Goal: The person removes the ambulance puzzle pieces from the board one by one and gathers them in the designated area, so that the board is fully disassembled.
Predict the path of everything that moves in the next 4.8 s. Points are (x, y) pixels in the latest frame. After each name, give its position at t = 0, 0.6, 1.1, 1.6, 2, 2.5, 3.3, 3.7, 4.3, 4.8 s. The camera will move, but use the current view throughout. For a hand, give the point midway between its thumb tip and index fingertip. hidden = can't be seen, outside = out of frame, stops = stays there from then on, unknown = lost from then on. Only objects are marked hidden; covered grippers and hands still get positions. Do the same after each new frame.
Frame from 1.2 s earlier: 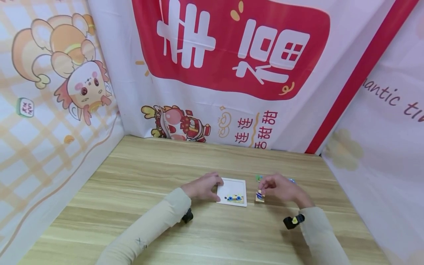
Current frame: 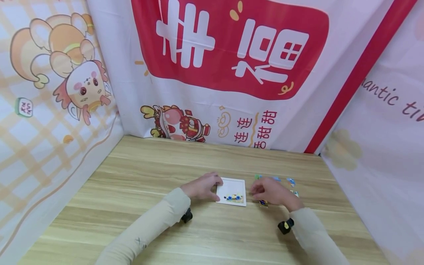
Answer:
yellow and blue puzzle edge piece: (229, 198) (229, 198) (230, 198) (230, 197) (235, 195) (265, 197) (280, 205) stops
right hand: (248, 195) (231, 197) (232, 197) (231, 196) (235, 192) (265, 194) (280, 202) (279, 201) (270, 200) (244, 196)

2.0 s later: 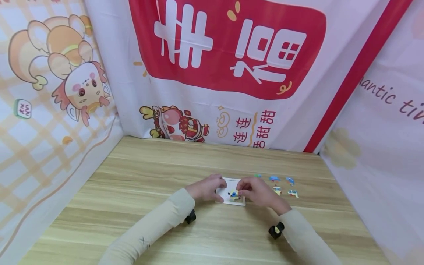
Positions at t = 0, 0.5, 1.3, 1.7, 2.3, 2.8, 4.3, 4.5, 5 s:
yellow and blue puzzle edge piece: (234, 195) (264, 197) (279, 204) stops
yellow and blue puzzle corner piece: (238, 198) (238, 198) (238, 198) (238, 198) (238, 198) (238, 198) (253, 198) (265, 200) (296, 201)
right hand: (235, 191) (264, 194) (280, 201) (278, 201) (269, 200) (243, 195) (251, 194) (265, 195) (295, 196)

